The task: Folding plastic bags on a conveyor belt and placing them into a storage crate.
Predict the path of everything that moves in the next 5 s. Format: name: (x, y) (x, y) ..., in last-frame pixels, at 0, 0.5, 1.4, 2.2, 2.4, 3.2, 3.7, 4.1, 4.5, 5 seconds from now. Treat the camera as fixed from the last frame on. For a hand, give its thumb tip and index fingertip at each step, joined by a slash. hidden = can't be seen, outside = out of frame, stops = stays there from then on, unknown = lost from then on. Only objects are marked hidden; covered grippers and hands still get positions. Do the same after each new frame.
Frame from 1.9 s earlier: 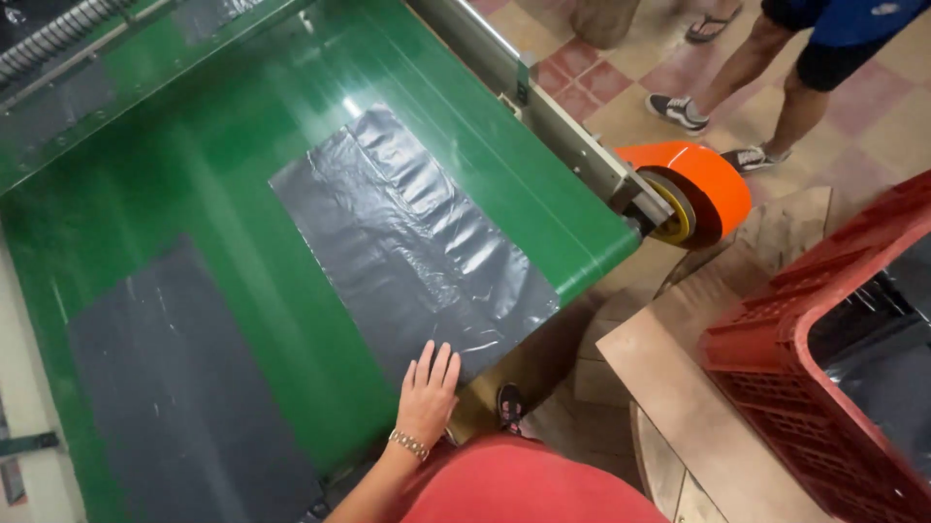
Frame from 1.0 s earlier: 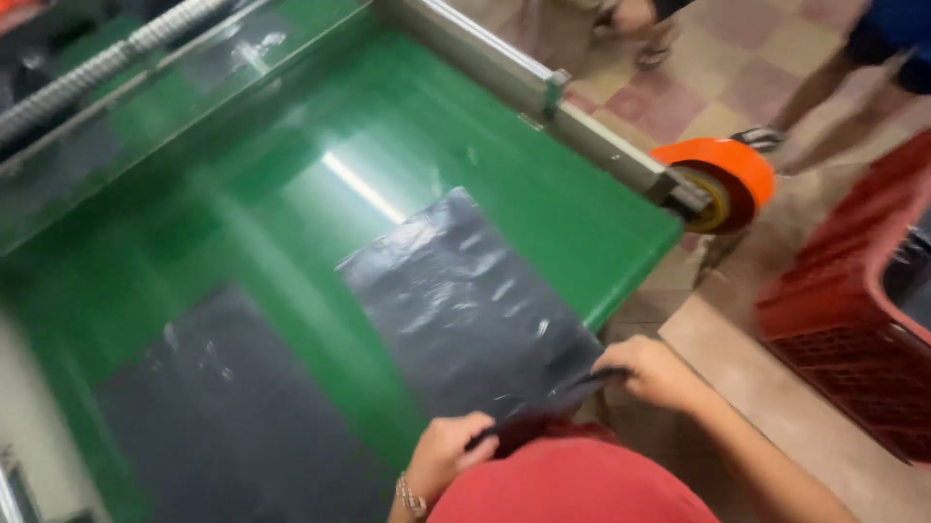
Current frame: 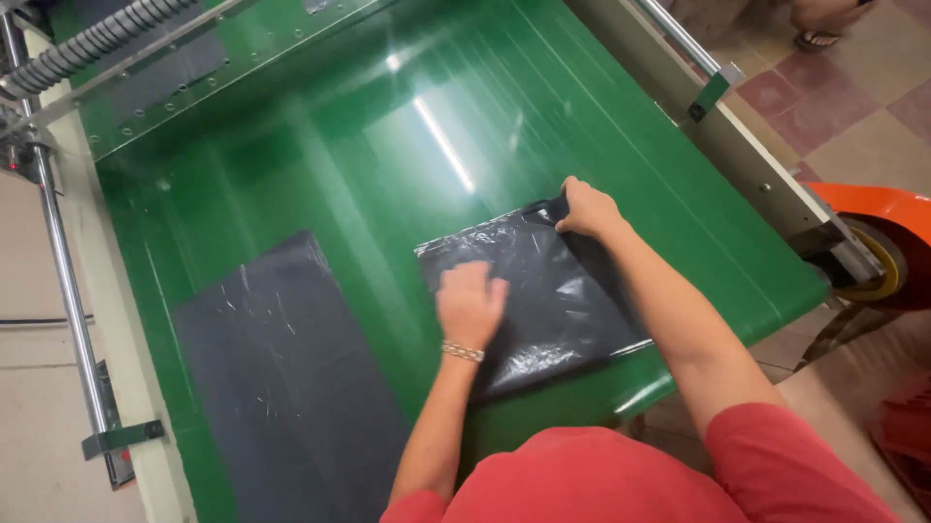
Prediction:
dark gray plastic bag: (531, 302) (528, 337) (541, 337) (557, 346) (567, 335) (563, 324) stops
dark gray plastic bag: (288, 389) (288, 389) (288, 389) (288, 389) (288, 389) (288, 389) (302, 402) (288, 380) (302, 322) (318, 316)
left hand: (500, 282)/(486, 268) (426, 296)/(473, 295) (534, 347)/(506, 310) (542, 412)/(532, 411) (502, 308)/(526, 337) (494, 482)/(452, 440) outside outside (163, 347)/(157, 344) (200, 313)/(163, 308)
right hand: (556, 228)/(566, 191) (594, 312)/(585, 301) (513, 352)/(522, 298) (535, 425)/(512, 407) (568, 386)/(558, 389) (527, 423)/(516, 404) outside/(384, 522) (387, 460)/(380, 452) (299, 274)/(309, 269) (306, 254)/(302, 221)

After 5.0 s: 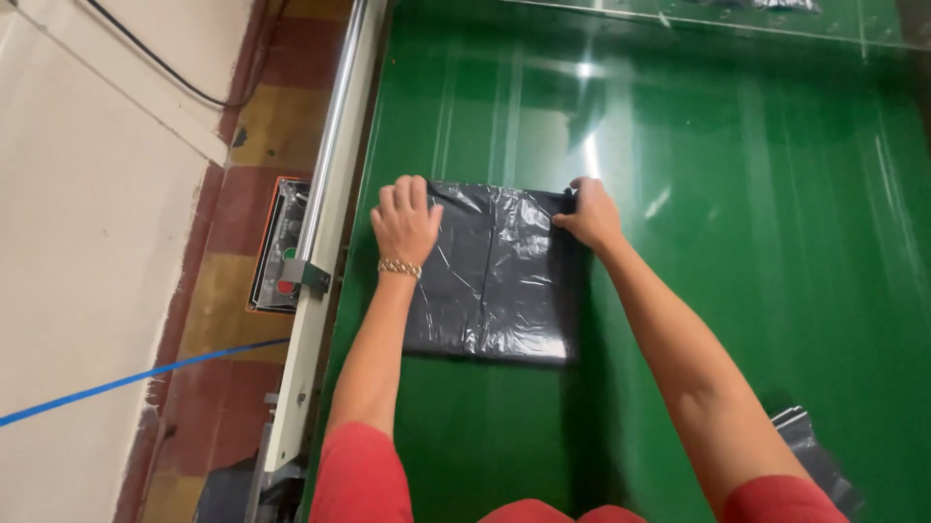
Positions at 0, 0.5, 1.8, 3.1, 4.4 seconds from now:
dark gray plastic bag: (489, 272) (485, 286) (494, 345) (627, 420) (735, 435)
left hand: (441, 210)/(423, 185) (389, 222)/(450, 245) (457, 429)/(442, 428) (634, 457)/(630, 440) (763, 428)/(746, 397)
right hand: (556, 220)/(573, 189) (557, 268)/(557, 250) (477, 430)/(465, 401) (697, 482)/(713, 460) (752, 495)/(794, 466)

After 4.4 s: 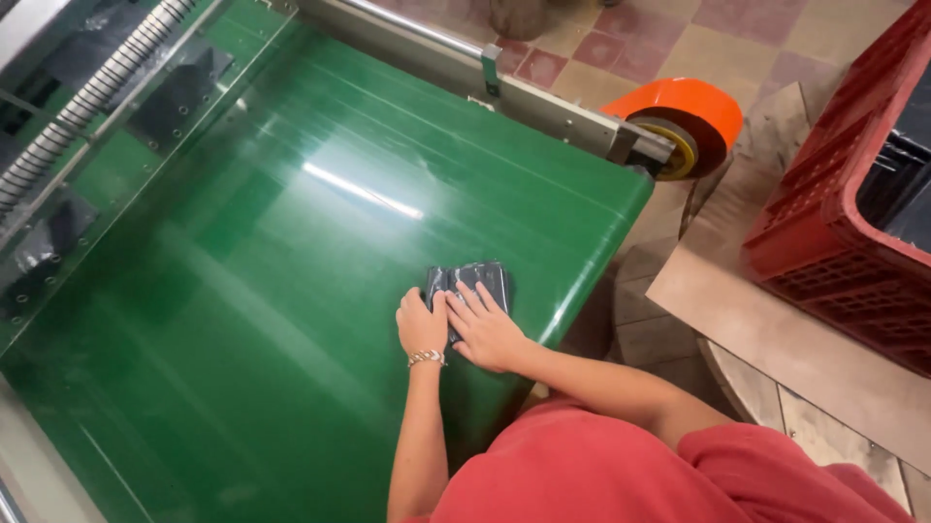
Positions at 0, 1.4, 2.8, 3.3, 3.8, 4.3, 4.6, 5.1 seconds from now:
dark gray plastic bag: (470, 298) (808, 337) hidden hidden hidden (772, 346) stops
dark gray plastic bag: hidden hidden outside outside outside outside outside (414, 250)
left hand: (440, 293)/(418, 289) (509, 353)/(515, 347) unknown
right hand: (452, 346)/(443, 305) (780, 340)/(827, 321) (382, 499)/(380, 492) (420, 435)/(414, 419) (463, 365)/(456, 348) (524, 287)/(528, 262) (544, 253)/(561, 224) (561, 252)/(590, 231)

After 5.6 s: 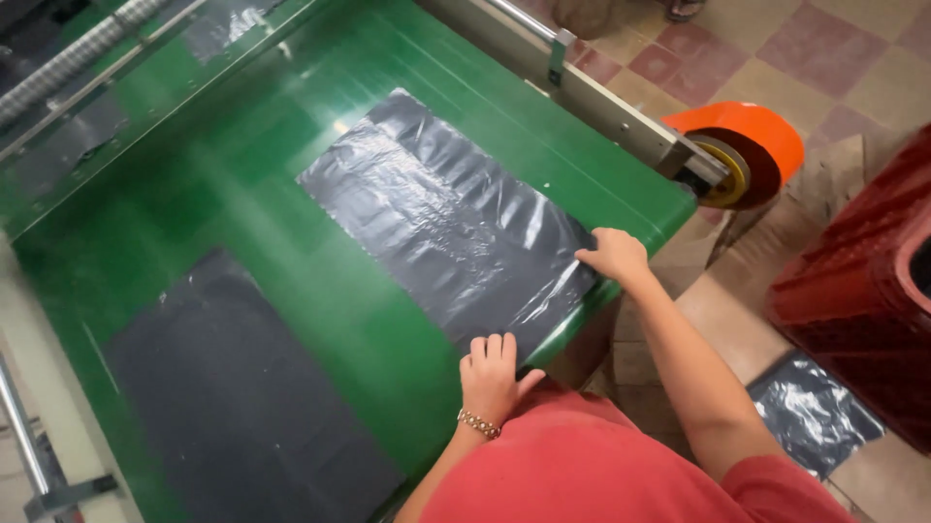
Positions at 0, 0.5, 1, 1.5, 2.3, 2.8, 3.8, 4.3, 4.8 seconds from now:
dark gray plastic bag: (448, 232) (447, 270) (450, 290) (448, 276) (434, 310) (444, 315) (450, 323) (475, 310) (462, 303)
left hand: (545, 373)/(508, 339) (485, 410)/(475, 405) (358, 276)/(354, 271) (365, 265)/(352, 272) (345, 308)/(388, 299) (379, 337)/(354, 328) (465, 392)/(460, 385) (448, 307)/(433, 321) (443, 305)/(432, 309)
right hand: (576, 253)/(594, 247) (618, 298)/(593, 289) (490, 218)/(496, 204) (477, 201)/(483, 189) (498, 257)/(493, 255) (525, 316)/(518, 301) (463, 391)/(443, 372) (512, 307)/(511, 312) (454, 340)/(436, 305)

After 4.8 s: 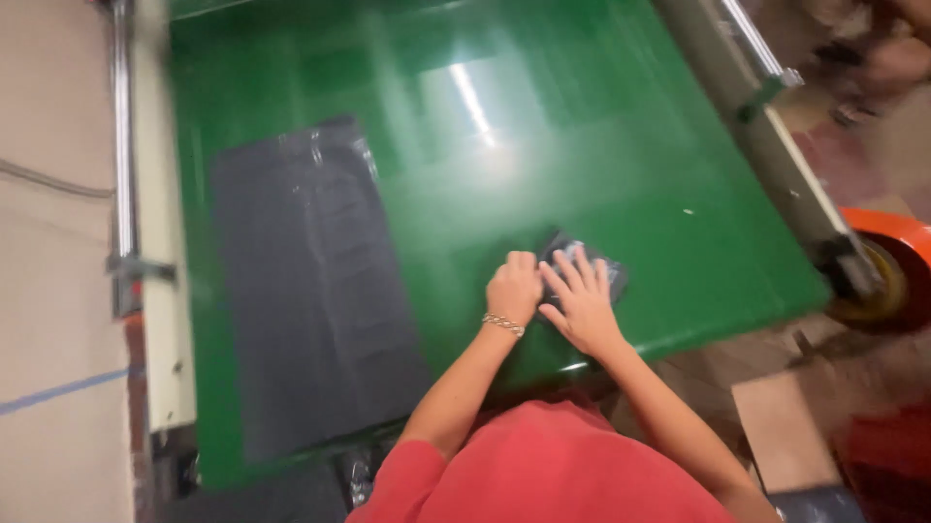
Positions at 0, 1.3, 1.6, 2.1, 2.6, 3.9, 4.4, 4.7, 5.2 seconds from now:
dark gray plastic bag: (582, 276) (559, 289) stops
dark gray plastic bag: (317, 288) (305, 280) (308, 275) (305, 277) (309, 280) (357, 316) (349, 324) (348, 321) (344, 313)
left hand: (540, 269)/(529, 268) (402, 416)/(378, 397) (395, 401)/(383, 391) (382, 399)/(376, 394) (381, 402)/(380, 391) (232, 290)/(226, 283) (232, 315)/(227, 312) (280, 396)/(263, 387) (296, 354)/(261, 338)
right hand: (540, 306)/(541, 266) (429, 372)/(420, 350) (408, 373)/(400, 340) (416, 392)/(398, 352) (416, 378)/(387, 341) (378, 251)/(381, 241) (368, 276)/(393, 250) (429, 344)/(430, 312) (400, 274)/(405, 235)

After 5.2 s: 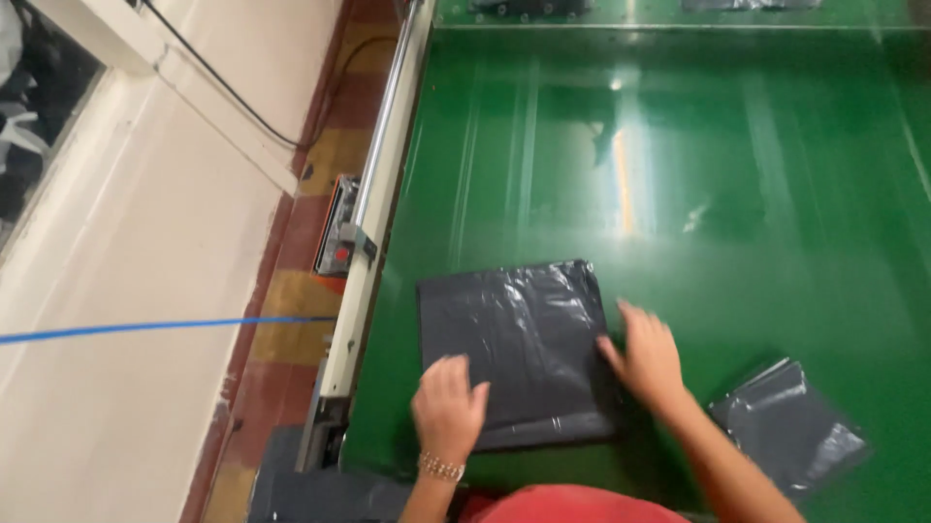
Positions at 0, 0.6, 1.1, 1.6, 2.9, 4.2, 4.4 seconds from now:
dark gray plastic bag: (516, 353) (518, 361) (514, 391) (518, 404) (570, 412) (796, 440) (836, 471)
left hand: (484, 384)/(462, 357) (494, 337)/(509, 339) (400, 354)/(448, 358) (492, 401)/(473, 366) (535, 394)/(518, 397) (764, 405)/(748, 378) (803, 429)/(801, 409)
right hand: (602, 341)/(620, 305) (559, 291)/(568, 274) (595, 424)/(584, 424) (537, 435)/(538, 393) (586, 428)/(569, 430) (822, 480)/(906, 465) (844, 489)/outside

